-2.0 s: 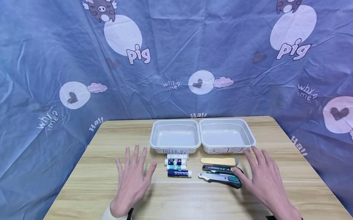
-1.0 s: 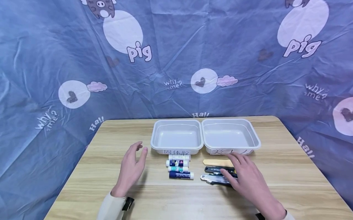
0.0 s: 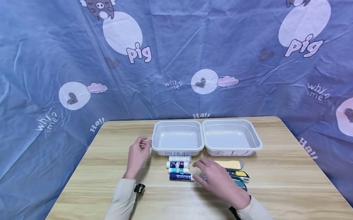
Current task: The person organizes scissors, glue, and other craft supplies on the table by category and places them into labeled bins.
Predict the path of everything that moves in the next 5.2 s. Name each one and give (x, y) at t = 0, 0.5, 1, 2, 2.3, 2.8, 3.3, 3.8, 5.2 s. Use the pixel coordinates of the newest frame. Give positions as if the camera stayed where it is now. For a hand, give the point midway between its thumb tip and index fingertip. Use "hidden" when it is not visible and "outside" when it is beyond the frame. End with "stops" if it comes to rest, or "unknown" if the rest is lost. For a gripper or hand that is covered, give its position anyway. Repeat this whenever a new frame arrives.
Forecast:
dark blue glue stick: (181, 177) (181, 177) (181, 176) (181, 175) (181, 171) (182, 166) (183, 158) (185, 152) (191, 144)
right hand: (197, 173) (192, 179) (192, 181) (192, 177) (193, 174) (192, 170) (193, 162) (195, 156) (201, 147)

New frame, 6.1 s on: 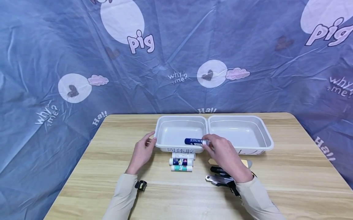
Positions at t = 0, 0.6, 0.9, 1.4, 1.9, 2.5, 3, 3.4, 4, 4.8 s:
dark blue glue stick: (197, 142) (202, 142) (201, 144) (187, 143) (187, 143) hidden hidden hidden hidden hidden
right hand: (206, 144) (207, 144) (205, 146) (203, 148) (196, 155) (188, 167) (187, 171) (186, 173) stops

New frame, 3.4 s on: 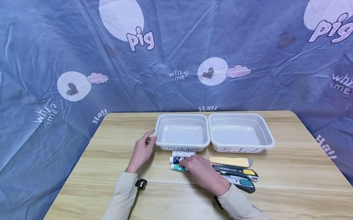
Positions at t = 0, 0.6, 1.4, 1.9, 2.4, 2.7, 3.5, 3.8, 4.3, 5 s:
teal and white glue stick: (180, 168) (179, 170) (179, 169) (180, 163) (183, 155) (186, 152) (192, 145) (195, 142) (198, 140) (198, 141)
right hand: (187, 171) (185, 174) (185, 172) (187, 166) (191, 159) (192, 156) (198, 148) (202, 145) (204, 143) (205, 144)

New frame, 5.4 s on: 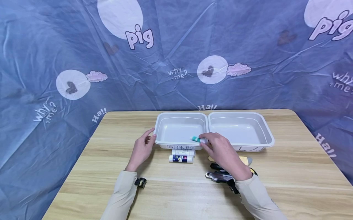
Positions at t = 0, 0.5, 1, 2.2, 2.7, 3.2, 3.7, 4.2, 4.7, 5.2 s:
teal and white glue stick: (199, 139) (179, 128) stops
right hand: (204, 142) (202, 143) (197, 148) (189, 161) (189, 162) (189, 165) (188, 165) (189, 165) (190, 162) (190, 160)

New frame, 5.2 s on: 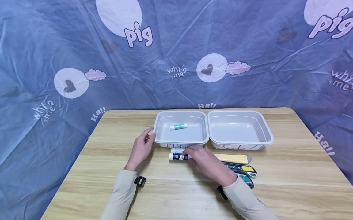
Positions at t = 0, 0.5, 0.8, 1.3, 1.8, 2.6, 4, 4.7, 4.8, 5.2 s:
blue glue stick with white ends: (181, 156) (182, 155) (182, 153) (183, 150) (184, 148) (188, 143) (193, 138) (190, 132) stops
right hand: (190, 158) (190, 157) (190, 156) (191, 153) (193, 151) (197, 146) (201, 142) (198, 142) (198, 142) (194, 148)

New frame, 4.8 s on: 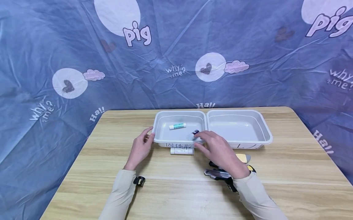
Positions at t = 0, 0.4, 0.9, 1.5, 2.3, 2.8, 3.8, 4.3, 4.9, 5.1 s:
white glue stick: (182, 151) (182, 151) (182, 151) (182, 151) (181, 157) (181, 155) (183, 139) stops
right hand: (197, 142) (193, 147) (188, 154) (188, 157) (187, 158) (188, 156) (190, 142) (191, 137) stops

